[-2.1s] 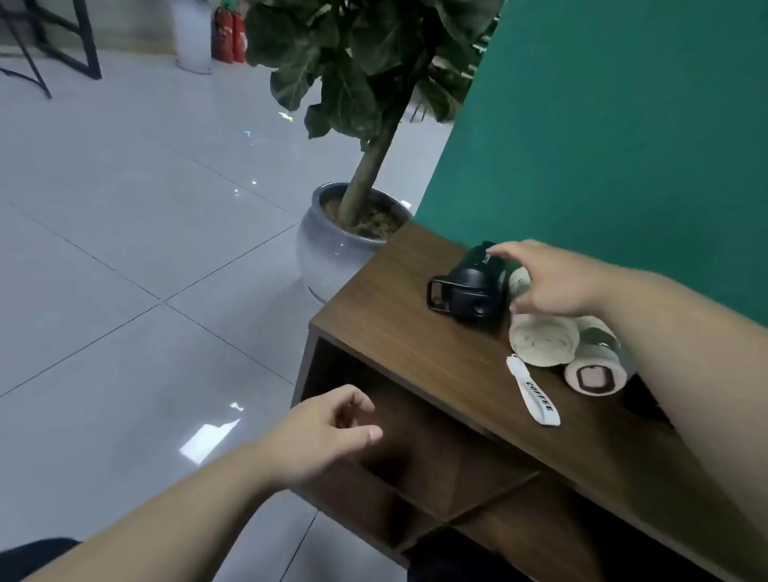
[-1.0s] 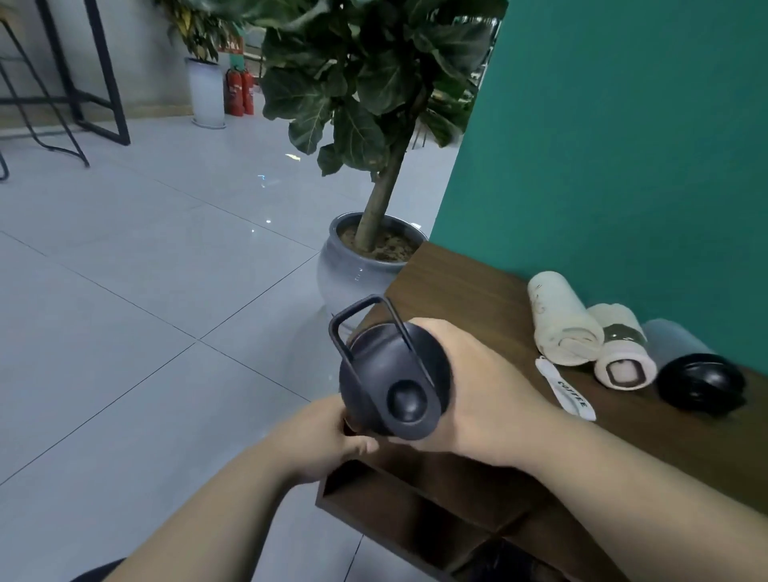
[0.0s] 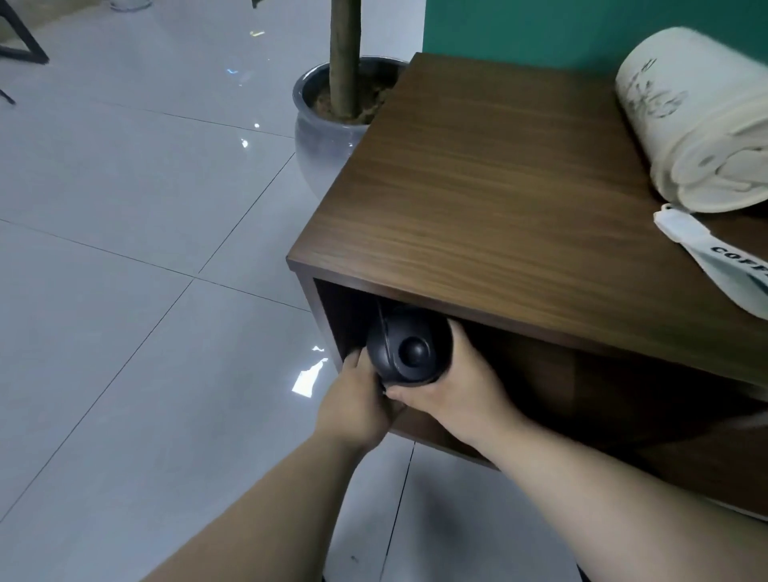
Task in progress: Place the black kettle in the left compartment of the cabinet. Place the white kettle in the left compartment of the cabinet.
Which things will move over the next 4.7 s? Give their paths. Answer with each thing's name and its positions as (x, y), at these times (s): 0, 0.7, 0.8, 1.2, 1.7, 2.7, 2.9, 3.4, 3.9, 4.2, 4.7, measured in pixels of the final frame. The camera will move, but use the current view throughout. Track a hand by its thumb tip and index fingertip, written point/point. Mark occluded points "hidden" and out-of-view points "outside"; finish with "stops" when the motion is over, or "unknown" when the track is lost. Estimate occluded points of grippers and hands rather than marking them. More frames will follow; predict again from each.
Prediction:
white coffee tumbler with strap: (702, 120) (702, 120) (702, 120) (702, 120) (702, 120) (702, 120) (674, 121) (659, 398) (552, 429) (520, 384) (519, 379)
left hand: (410, 388)/(397, 354) (400, 392)/(388, 368) (398, 391)/(390, 367) (399, 392)/(391, 362) (411, 431)/(405, 410) (498, 405)/(503, 378) (493, 417)/(498, 397) outside/(525, 362) (536, 531)/(517, 440) (530, 445)/(511, 404) (507, 418)/(488, 386)
right hand: (385, 402)/(417, 323) (390, 386)/(432, 324) (390, 385)/(434, 325) (393, 384)/(439, 331) (445, 421)/(472, 346) (654, 160)/outside (654, 194)/outside unknown

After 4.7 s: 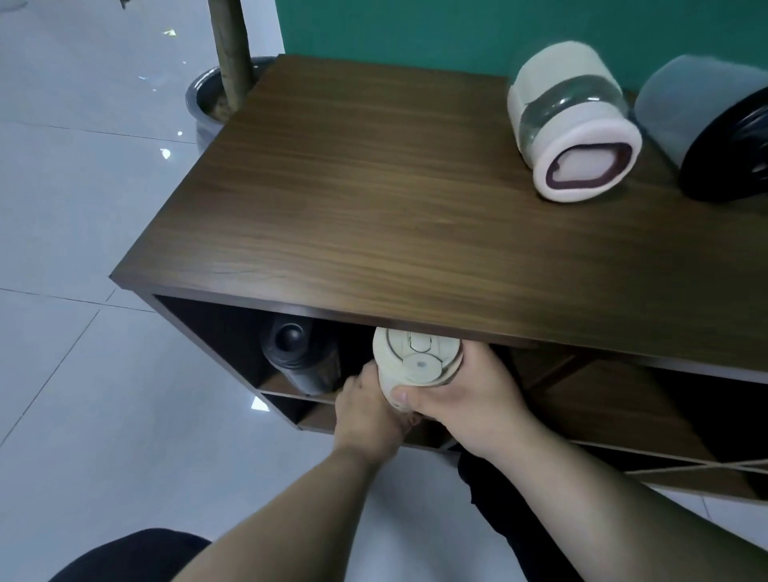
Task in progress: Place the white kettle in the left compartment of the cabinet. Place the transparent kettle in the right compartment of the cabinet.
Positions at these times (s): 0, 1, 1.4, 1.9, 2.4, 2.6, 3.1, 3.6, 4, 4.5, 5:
clear glass bottle with pink lid: (572, 120) (572, 120) (572, 120) (572, 120) (572, 120) (530, 98) outside (660, 480) (616, 416) (593, 397) (590, 397)
left hand: (409, 402)/(398, 373) (413, 411)/(398, 368) (402, 429)/(380, 366) (389, 418)/(390, 415) (425, 350)/(437, 353) (467, 373)/(475, 387) (546, 477)/(540, 446) (613, 558)/(608, 448) (603, 473)/(568, 410) (571, 441)/(568, 406) (565, 435)/(547, 386)
right hand: (394, 401)/(413, 336) (386, 399)/(414, 327) (395, 417)/(438, 332) (473, 469)/(458, 447) (488, 169)/(632, 111) (482, 132)/(609, 108) outside (675, 531)/(681, 365) (623, 458)/(641, 388) (602, 423)/(610, 394) (592, 421)/(611, 394)

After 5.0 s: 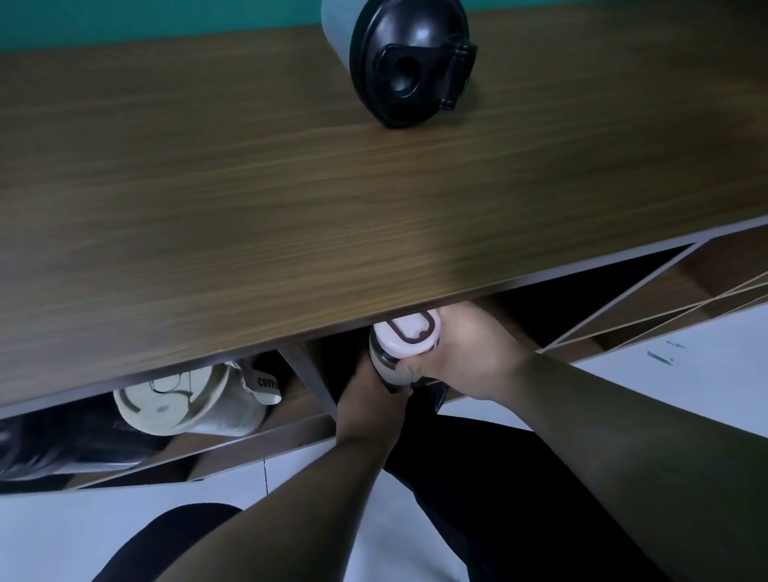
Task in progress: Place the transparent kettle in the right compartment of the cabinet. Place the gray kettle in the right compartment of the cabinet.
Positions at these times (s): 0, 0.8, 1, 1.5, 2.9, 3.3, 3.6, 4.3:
gray shaker bottle with black lid: (395, 53) (395, 53) (395, 53) (395, 53) (397, 146) (652, 371) (538, 342) (506, 320)
left hand: (410, 385)/(387, 344) (400, 382)/(391, 332) (408, 392)/(389, 336) (409, 433)/(388, 380) (414, 417)/(422, 418) (523, 476)/(501, 377) (547, 407)/(524, 332) (518, 351)/(486, 310)
right hand: (398, 374)/(405, 342) (389, 368)/(405, 312) (387, 378)/(412, 294) (487, 381)/(463, 322) (407, 143)/(482, 59) outside/(742, 241) (577, 388)/(557, 263) (510, 350)/(513, 266)

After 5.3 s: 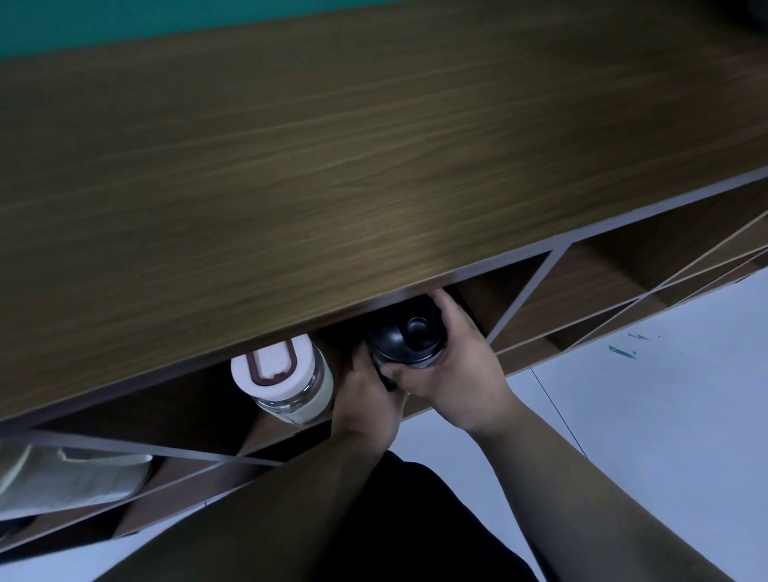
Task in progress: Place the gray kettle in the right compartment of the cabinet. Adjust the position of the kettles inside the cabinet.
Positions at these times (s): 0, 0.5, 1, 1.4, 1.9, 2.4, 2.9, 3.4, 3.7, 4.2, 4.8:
white coffee tumbler with strap: (66, 480) (66, 480) (66, 480) (66, 480) (66, 480) (66, 480) (66, 480) (66, 480) (66, 480) (66, 480) outside
gray shaker bottle with black lid: (406, 338) (406, 341) (404, 339) (407, 339) (431, 327) stops
left hand: (407, 372)/(375, 334) (419, 371)/(378, 334) (417, 379)/(386, 330) (421, 390)/(387, 335) (306, 475)/(303, 446) (299, 430)/(248, 363) (291, 409)/(258, 354) (295, 417)/(265, 366) (273, 488)/(274, 469) outside/(80, 537) outside
right hand: (381, 371)/(416, 285) (384, 389)/(445, 294) (380, 365)/(419, 287) (386, 386)/(444, 283) (338, 403)/(341, 350) (227, 407)/(268, 345) (259, 401)/(265, 357) (251, 414)/(266, 348) (255, 425)/(261, 363) outside outside

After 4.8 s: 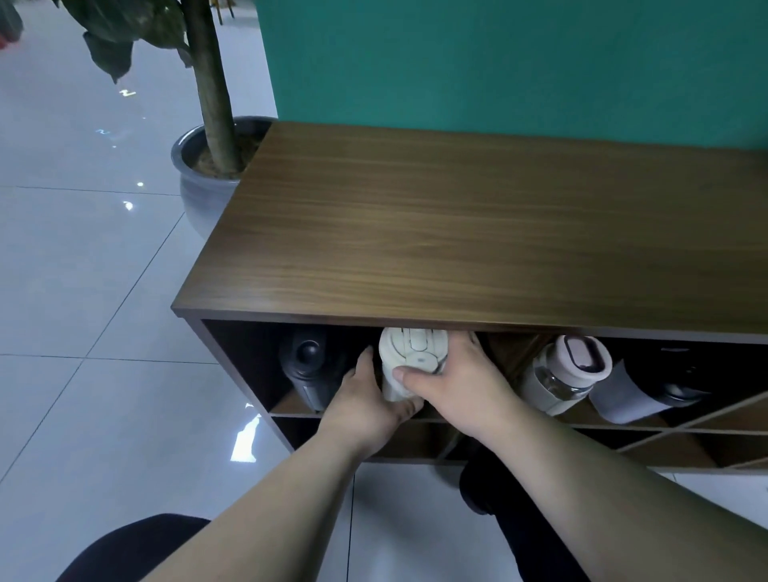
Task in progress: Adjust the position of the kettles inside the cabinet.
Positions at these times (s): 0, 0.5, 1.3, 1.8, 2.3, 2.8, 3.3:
left hand: (429, 400)/(382, 343) (427, 393)/(399, 355) (418, 438)/(416, 407) (302, 438)/(285, 422) (328, 400)/(295, 376) (323, 393)/(303, 372) (320, 395)/(295, 383)
right hand: (397, 371)/(426, 320) (397, 374)/(420, 326) (376, 416)/(381, 333) (303, 392)/(328, 318) (281, 374)/(320, 331) (288, 377)/(306, 338) (276, 378)/(318, 324)

